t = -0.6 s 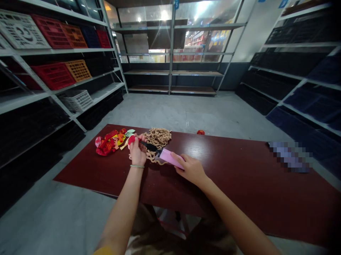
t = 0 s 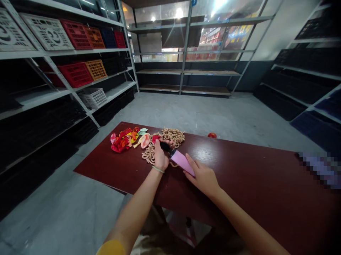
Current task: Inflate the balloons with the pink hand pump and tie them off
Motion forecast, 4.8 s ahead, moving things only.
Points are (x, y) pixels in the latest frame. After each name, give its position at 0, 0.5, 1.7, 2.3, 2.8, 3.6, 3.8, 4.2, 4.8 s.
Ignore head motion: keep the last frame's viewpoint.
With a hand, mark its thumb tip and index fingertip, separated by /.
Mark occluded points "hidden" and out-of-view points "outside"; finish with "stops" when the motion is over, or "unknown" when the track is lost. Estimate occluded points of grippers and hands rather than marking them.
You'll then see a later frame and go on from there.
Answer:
red balloon: (156, 139) (150, 140) (152, 134) (152, 134) (147, 133) (149, 132) (151, 132) (154, 131) (142, 130)
pink hand pump: (181, 161) (180, 162) (180, 168) (179, 170) (183, 180) (194, 189) (186, 178) (184, 172) (197, 189)
left hand: (158, 138)/(164, 140) (152, 138)/(159, 135) (159, 138)/(164, 142) (157, 138)/(162, 142) (152, 137)/(156, 142) (154, 138)/(158, 142) (158, 138)/(162, 142) (164, 140)/(165, 142) (154, 137)/(155, 139)
right hand: (186, 170)/(186, 155) (188, 170)/(186, 156) (183, 176)/(186, 161) (183, 180)/(186, 164) (189, 189)/(190, 173) (200, 202)/(200, 182) (190, 187)/(191, 171) (188, 182)/(189, 167) (204, 201)/(203, 182)

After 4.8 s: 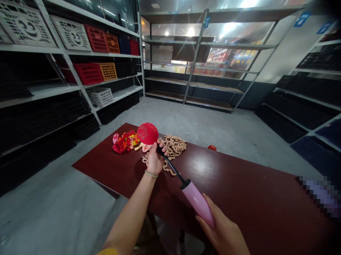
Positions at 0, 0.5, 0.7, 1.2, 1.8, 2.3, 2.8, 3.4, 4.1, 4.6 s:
red balloon: (148, 133) (156, 135) (152, 135) (160, 135) (151, 134) (154, 133) (154, 132) (149, 132) (150, 131) (153, 132)
pink hand pump: (196, 200) (180, 180) (189, 192) (184, 181) (191, 193) (188, 188) (182, 177) (192, 197) (192, 195) (181, 176)
left hand: (158, 142)/(158, 143) (165, 145)/(167, 147) (162, 144)/(164, 146) (168, 147)/(170, 150) (162, 144)/(164, 147) (165, 145)/(167, 148) (163, 144)/(165, 148) (161, 144)/(163, 147) (162, 143)/(164, 147) (165, 145)/(166, 149)
right hand: (202, 214)/(203, 194) (183, 190)/(187, 176) (193, 205)/(196, 187) (185, 190)/(189, 176) (193, 205)/(197, 188) (190, 202)/(194, 185) (184, 188)/(187, 175) (198, 213)/(200, 194) (196, 213)/(198, 192) (181, 188)/(186, 174)

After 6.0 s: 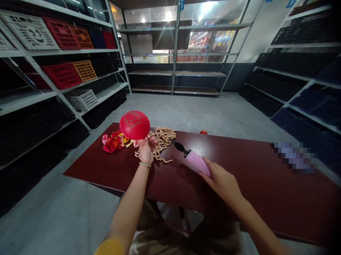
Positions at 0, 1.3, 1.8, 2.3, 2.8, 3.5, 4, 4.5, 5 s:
red balloon: (135, 125) (182, 133) (205, 147) (219, 167) (203, 149) (210, 155) (211, 158) (208, 161) (203, 161)
pink hand pump: (196, 162) (180, 156) stops
left hand: (148, 137)/(150, 137) (179, 149)/(179, 153) (193, 164)/(190, 169) (193, 164)/(188, 171) (186, 160)/(187, 167) (187, 161)/(184, 171) (185, 160)/(183, 152) (182, 162)/(184, 161) (174, 160)/(170, 160)
right hand: (201, 173)/(202, 159) (198, 152)/(203, 141) (191, 162)/(183, 153) (195, 167)/(191, 161) (189, 161)/(183, 158) (190, 162)/(186, 160) (194, 155)/(189, 153) (189, 158)/(185, 156) (184, 158)/(180, 158)

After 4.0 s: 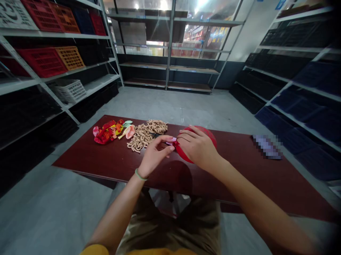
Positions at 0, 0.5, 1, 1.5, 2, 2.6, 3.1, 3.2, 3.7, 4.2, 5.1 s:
red balloon: (197, 144) (194, 146) (189, 147) (171, 162) (169, 164) (167, 165) (165, 165) (164, 166) (155, 170) (149, 176) (135, 172)
left hand: (173, 146)/(172, 140) (170, 148)/(172, 147) (164, 147)/(160, 147) (160, 148)/(160, 139) (158, 155)/(156, 151) (155, 156)/(154, 153) (142, 154)/(144, 152) (139, 153)/(142, 151) (144, 152)/(146, 145) (134, 146)/(138, 148) (120, 147)/(124, 150)
right hand: (182, 142)/(178, 141) (178, 144)/(174, 144) (173, 145)/(170, 145) (163, 147)/(160, 150) (161, 151)/(158, 153) (158, 152)/(155, 156) (152, 155)/(154, 158) (152, 154)/(153, 157) (145, 151)/(145, 157) (140, 156)/(139, 162) (147, 137)/(148, 137)

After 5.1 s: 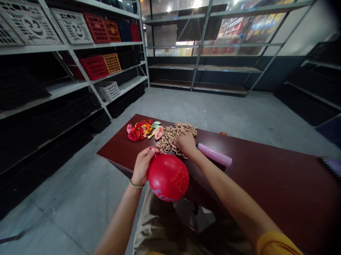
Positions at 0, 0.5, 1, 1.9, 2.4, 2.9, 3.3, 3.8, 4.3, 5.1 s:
red balloon: (168, 177) (175, 179) (205, 181) (216, 161) (225, 159) (219, 155) (216, 154) (216, 171) (216, 165) (215, 176)
short beige cord: hidden (180, 139) (196, 149) (211, 147) (207, 154) (208, 154) (207, 153) (218, 155) (220, 159) (216, 164)
left hand: (155, 149)/(158, 152) (166, 150)/(169, 154) (194, 152)/(197, 156) (210, 143)/(208, 147) (208, 145)/(207, 149) (210, 147)/(208, 152) (210, 147)/(208, 151) (212, 152)/(211, 155) (218, 171)/(219, 172) (212, 173)/(210, 172)
right hand: (176, 141)/(176, 141) (181, 135)/(178, 135) (203, 149)/(198, 150) (232, 155)/(221, 154) (205, 172)/(200, 163) (206, 170)/(201, 164) (205, 168)/(197, 162) (232, 156)/(228, 156) (228, 150)/(224, 152) (227, 157)/(223, 156)

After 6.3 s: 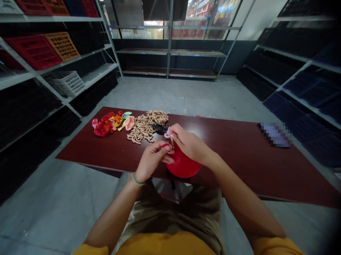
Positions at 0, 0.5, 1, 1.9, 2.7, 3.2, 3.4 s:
short beige cord: (172, 141) (169, 141) (173, 143) (180, 144) (168, 144) (175, 150) (173, 149)
left hand: (170, 146)/(170, 149) (170, 150)/(172, 148) (174, 150)/(172, 149) (179, 147)/(175, 147) (174, 147)/(172, 145) (175, 149)/(172, 146) (173, 147)/(170, 144)
right hand: (174, 135)/(171, 136) (170, 134)/(169, 138) (171, 138)/(171, 141) (180, 134)/(178, 136) (179, 148)/(177, 147) (177, 145)/(176, 146) (176, 145)/(176, 146)

